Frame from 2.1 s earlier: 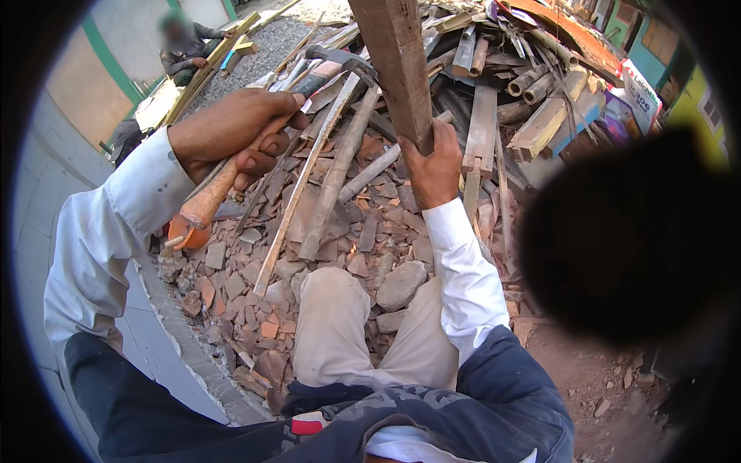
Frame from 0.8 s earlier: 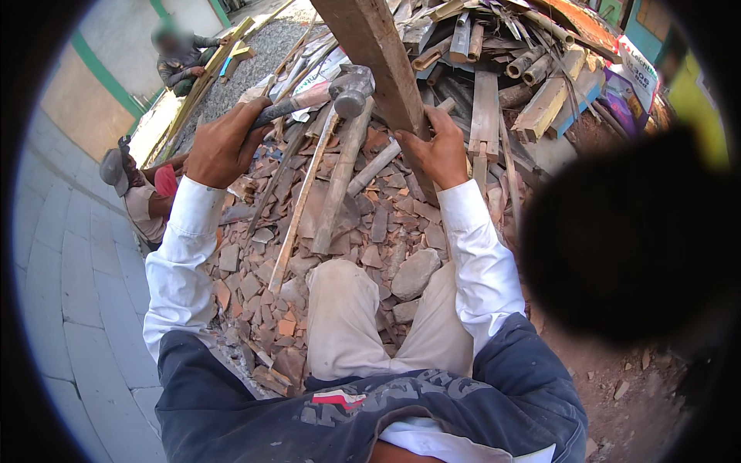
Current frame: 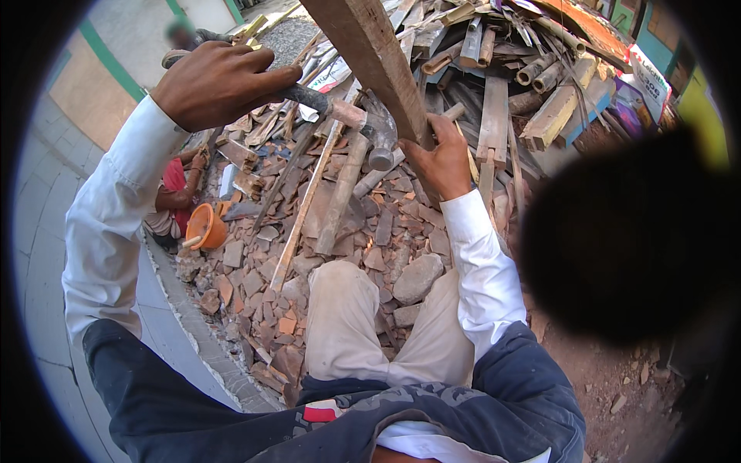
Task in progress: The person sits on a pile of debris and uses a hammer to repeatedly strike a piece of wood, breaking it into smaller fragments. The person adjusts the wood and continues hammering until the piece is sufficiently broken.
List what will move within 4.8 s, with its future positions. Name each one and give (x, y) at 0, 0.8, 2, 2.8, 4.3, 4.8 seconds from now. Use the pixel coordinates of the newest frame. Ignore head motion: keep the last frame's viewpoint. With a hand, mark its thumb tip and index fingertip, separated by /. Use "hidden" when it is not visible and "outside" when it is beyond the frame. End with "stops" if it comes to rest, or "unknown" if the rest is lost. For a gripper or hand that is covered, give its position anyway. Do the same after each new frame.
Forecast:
claw hammer: (308, 97) (291, 89) (287, 127) (275, 110) (283, 138) (312, 146)
long brown wooden plank: (394, 83) (393, 83) (367, 75) (356, 73) (328, 68) (350, 25)
left hand: (264, 93)/(286, 71) (249, 95)/(248, 69) (276, 143)/(264, 132) (260, 128)/(254, 117) (304, 146)/(266, 145) (335, 152)/(296, 154)
right hand: (405, 142)/(420, 119) (403, 144)/(423, 126) (397, 148)/(410, 126) (387, 143)/(402, 121) (379, 139)/(391, 120) (402, 138)/(411, 117)

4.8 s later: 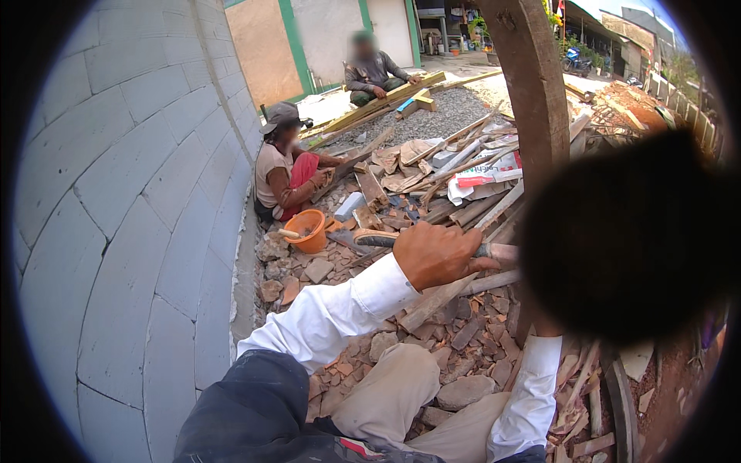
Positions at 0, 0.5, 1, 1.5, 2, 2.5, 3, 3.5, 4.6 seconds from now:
claw hammer: (475, 250) (474, 263) (468, 252) (490, 237) (491, 265) (431, 209) (409, 285) (414, 279) (397, 312)
long brown wooden plank: (544, 150) (549, 178) (541, 211) (560, 213) (570, 203) (547, 212) (548, 210) (608, 244) (453, 307)
left hand: (490, 267)/(457, 247) (489, 280)/(457, 261) (482, 274)/(456, 243) (506, 266)/(477, 235) (508, 278)/(483, 258) (449, 227)/(424, 213) (413, 279)/(418, 290) (416, 289)/(425, 279) (397, 323)/(396, 315)
right hand: (536, 277)/(553, 262) (534, 280)/(552, 269) (531, 285)/(552, 275) (544, 286)/(566, 278) (550, 279)/(570, 271) (536, 277)/(555, 271) (535, 283)/(561, 279) (593, 281)/(617, 247) (458, 331)/(475, 317)

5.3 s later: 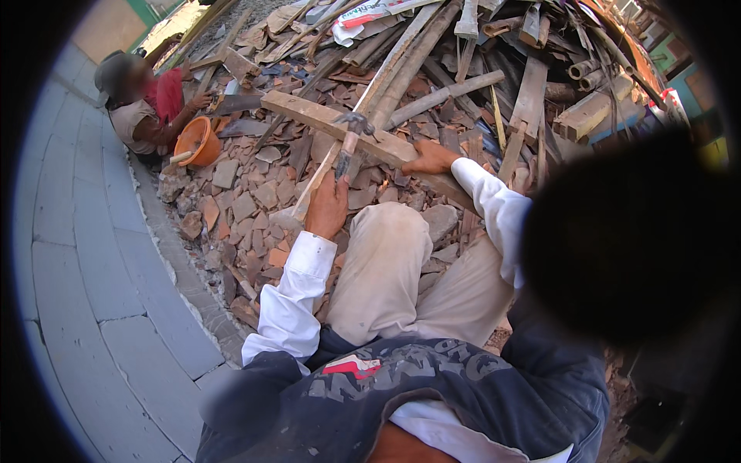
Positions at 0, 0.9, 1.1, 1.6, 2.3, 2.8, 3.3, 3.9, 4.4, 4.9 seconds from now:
claw hammer: (342, 166) (348, 172) (310, 150) (315, 150) (329, 161) (309, 137) (319, 134) (362, 200) (361, 201) (345, 182)
long brown wooden plank: (386, 146) (395, 151) (397, 152) (401, 156) (411, 164) (414, 165) (411, 167) (405, 177) stops
left hand: (339, 174)/(335, 178) (342, 168)/(343, 176) (327, 157)/(333, 169) (334, 160)/(340, 170) (342, 174)/(345, 181) (326, 147)/(334, 159) (342, 155)/(341, 163) (365, 200)/(356, 203) (365, 205)/(357, 206) (350, 191)/(346, 197)
right hand: (407, 175)/(417, 159) (416, 183)/(431, 165) (420, 181)/(437, 165) (422, 184)/(437, 167) (431, 189)/(446, 175) (431, 191)/(447, 177) (429, 194)/(443, 179) (430, 198)/(442, 181) (432, 207)/(443, 188) (433, 206)/(445, 189)

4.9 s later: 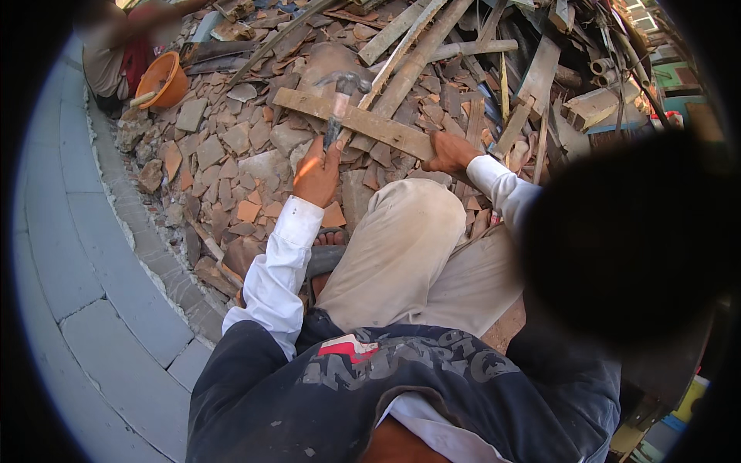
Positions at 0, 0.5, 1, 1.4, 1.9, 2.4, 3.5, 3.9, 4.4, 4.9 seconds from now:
claw hammer: (331, 133) (327, 142) (323, 163) (331, 173) (327, 155) (346, 123) (312, 175) (294, 167) (348, 145) (370, 133)
long brown wooden plank: (398, 135) (385, 137) (384, 113) (392, 100) (393, 94) (395, 104) (407, 24) (470, 27) (435, 74) (415, 99)
left hand: (337, 144)/(329, 150) (338, 156)/(334, 160) (329, 175)/(323, 176) (337, 184)/(330, 181) (332, 165)/(332, 173) (359, 137)/(353, 132) (316, 184)/(311, 191) (308, 178)/(300, 182) (337, 174)/(332, 158) (356, 145)/(352, 129)
right hand: (425, 166)/(437, 148) (422, 169)/(434, 151) (418, 151)/(432, 134) (423, 142)/(439, 126) (418, 134)/(433, 118) (418, 140)/(432, 126) (448, 95)/(452, 58) (489, 50)/(463, 38) (438, 81)/(415, 86) (432, 100)/(416, 119)

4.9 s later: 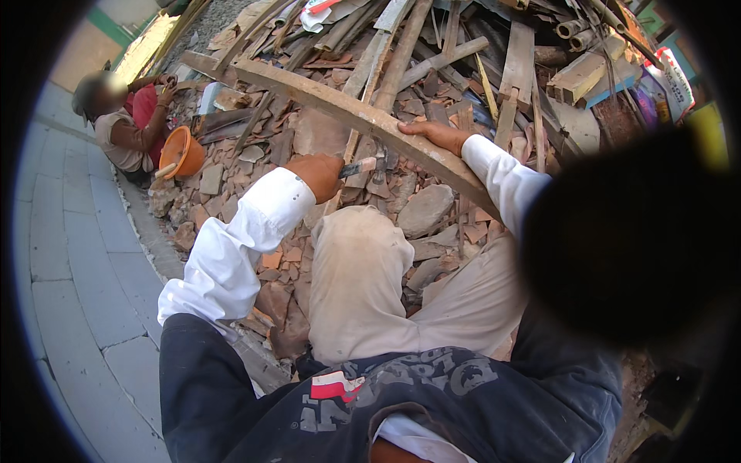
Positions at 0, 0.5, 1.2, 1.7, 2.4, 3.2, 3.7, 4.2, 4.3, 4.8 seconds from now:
claw hammer: (348, 170) (348, 178) (376, 177) (367, 177) (357, 178) (365, 167) (349, 161) (379, 165) (383, 162) (365, 149)
long brown wooden plank: (388, 127) (386, 136) (402, 177) (395, 183) stops
left hand: (337, 184)/(334, 170) (337, 187)/(331, 181) (352, 183)/(349, 176) (365, 176)/(362, 172) (349, 184)/(350, 177) (357, 168)/(351, 168) (335, 156)/(335, 145) (356, 159)/(358, 155) (361, 152)/(364, 148) (366, 132)/(367, 118)
right hand: (400, 124)/(397, 146) (393, 131)/(393, 150) (406, 164)/(404, 182) (410, 209)/(415, 182) (420, 220)/(424, 193) stops

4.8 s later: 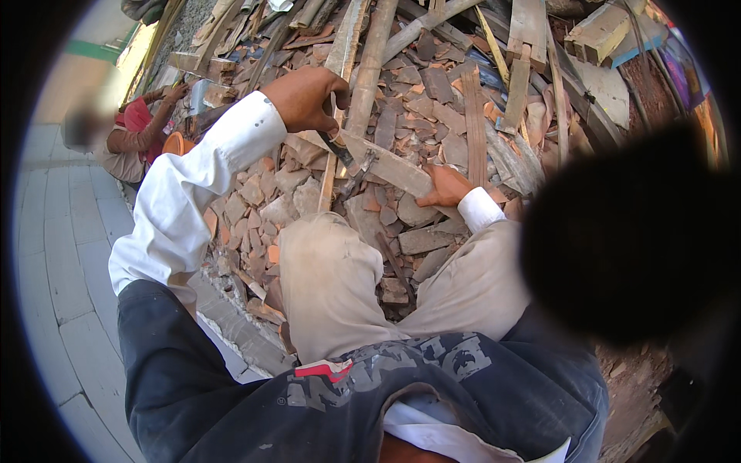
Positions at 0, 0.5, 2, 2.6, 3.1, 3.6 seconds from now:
claw hammer: (337, 147) (409, 173) (411, 173) (357, 139) (326, 138) (401, 173)
long brown wooden plank: (389, 167) (376, 155) (379, 158) (397, 169) (399, 172) (388, 159)
left hand: (334, 128)/(336, 108) (483, 190)/(481, 175) (457, 161)/(447, 158) (379, 87)/(380, 104) (293, 82)/(301, 92) (470, 170)/(468, 158)
right hand: (421, 204)/(427, 177) (420, 205)/(421, 178) (433, 208)/(443, 184) (433, 207)/(444, 184) (435, 211)/(446, 186) (436, 210)/(441, 180)

